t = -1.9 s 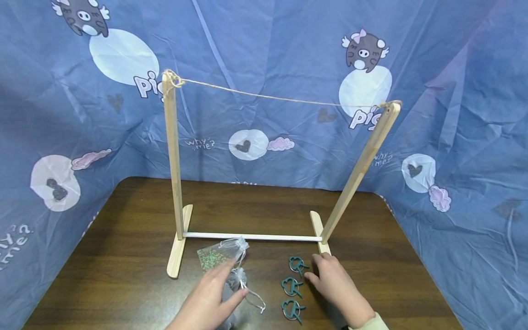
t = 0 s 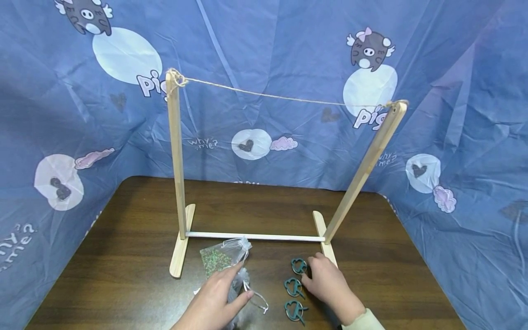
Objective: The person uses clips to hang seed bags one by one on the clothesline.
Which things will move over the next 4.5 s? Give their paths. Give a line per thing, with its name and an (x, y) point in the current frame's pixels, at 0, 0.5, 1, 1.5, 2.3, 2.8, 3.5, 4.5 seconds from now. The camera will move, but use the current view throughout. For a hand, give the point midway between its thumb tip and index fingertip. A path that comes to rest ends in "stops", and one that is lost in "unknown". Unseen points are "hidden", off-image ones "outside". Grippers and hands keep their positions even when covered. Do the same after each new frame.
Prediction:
mesh bag of green seeds: (222, 255) (222, 255) (222, 255) (222, 255) (222, 255) (222, 255) (222, 255) (236, 252)
green ring clip: (299, 266) (287, 275) (266, 294) (262, 297) (265, 293) (266, 292) (267, 288) (276, 281)
left hand: (248, 270) (254, 275) (265, 286) (264, 288) (259, 285) (257, 283) (258, 280) (234, 244)
right hand: (303, 269) (290, 274) (273, 291) (269, 292) (269, 290) (271, 287) (274, 283) (283, 277)

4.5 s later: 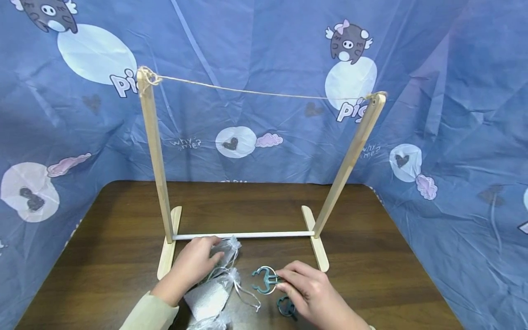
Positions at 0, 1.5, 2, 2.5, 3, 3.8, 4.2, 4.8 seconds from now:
mesh bag of green seeds: (225, 252) (230, 250) (252, 223) (268, 198) (283, 166) (299, 138) (304, 134) (307, 140)
green ring clip: (265, 280) (270, 269) (290, 226) (321, 178) (331, 138) (333, 97) (327, 104) (319, 111)
left hand: (222, 244) (228, 236) (247, 209) (261, 184) (275, 154) (290, 128) (295, 123) (300, 128)
right hand: (271, 275) (276, 263) (298, 225) (327, 180) (340, 142) (342, 101) (333, 104) (325, 119)

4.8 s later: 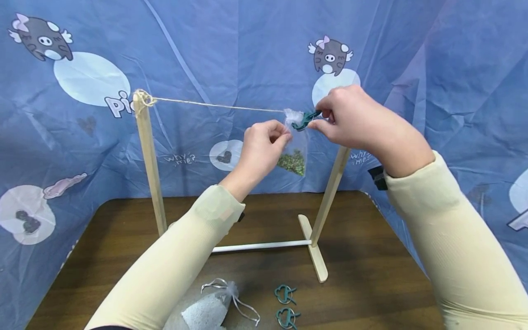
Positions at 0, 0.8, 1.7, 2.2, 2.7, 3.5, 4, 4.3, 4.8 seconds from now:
mesh bag of green seeds: (294, 148) (296, 165) stops
green ring clip: (304, 120) (306, 137) stops
left hand: (287, 137) (283, 158) (264, 190) (249, 210) (236, 233) (221, 260) (228, 267) (231, 269) (240, 278)
right hand: (310, 127) (301, 135) (310, 167) (318, 195) (311, 229) (299, 262) (293, 272) (291, 279) (287, 290)

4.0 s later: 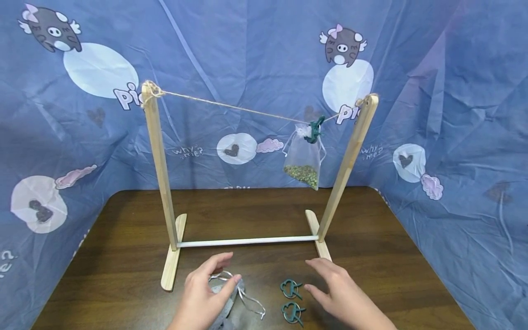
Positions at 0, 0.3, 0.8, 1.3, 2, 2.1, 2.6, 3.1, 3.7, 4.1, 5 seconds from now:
green ring clip: (293, 313) (293, 313) (293, 313) (293, 313) (288, 311) (288, 311) (286, 309) (271, 307) (261, 307) (260, 308) (258, 303)
left hand: (236, 261) (239, 263) (247, 272) (247, 275) (247, 277) (248, 278) (248, 280) (260, 289) (264, 296) (264, 296) (260, 293)
right hand: (300, 268) (298, 274) (294, 285) (293, 292) (292, 306) (293, 308) (291, 303) (278, 301) (269, 299) (268, 301) (264, 296)

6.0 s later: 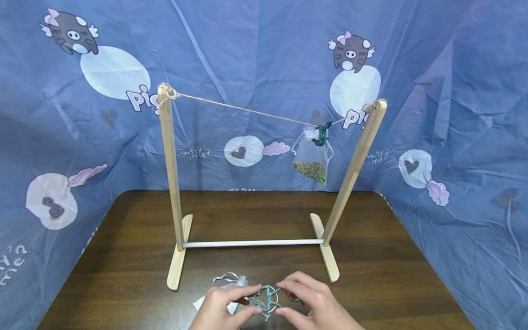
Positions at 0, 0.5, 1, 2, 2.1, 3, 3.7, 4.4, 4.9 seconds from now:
mesh bag of white seeds: hidden hidden hidden hidden hidden (229, 329) (232, 326) (236, 322) (235, 307)
green ring clip: (266, 299) (267, 299) (267, 299) (268, 300) (269, 300) (270, 302) (268, 301) (275, 294) (280, 280)
left hand: (260, 292) (258, 292) (258, 293) (253, 294) (246, 293) (223, 321) outside (229, 316) (236, 287)
right hand: (272, 293) (273, 293) (273, 294) (274, 297) (275, 296) (275, 298) (275, 298) (279, 293) (285, 279)

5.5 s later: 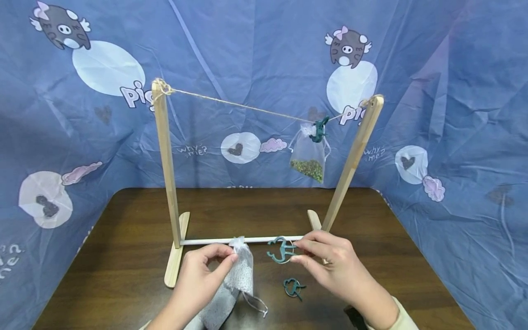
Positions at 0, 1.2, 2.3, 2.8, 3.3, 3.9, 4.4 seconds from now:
mesh bag of white seeds: (240, 270) (248, 218) (258, 173) (259, 161) (261, 153) (265, 156) (263, 159)
green ring clip: (281, 249) (295, 171) (290, 120) (285, 113) (279, 120) (276, 128) (272, 131)
left hand: (236, 251) (243, 203) (253, 159) (254, 147) (255, 139) (262, 137) (259, 140)
right hand: (288, 249) (303, 175) (299, 124) (293, 113) (288, 120) (284, 126) (278, 133)

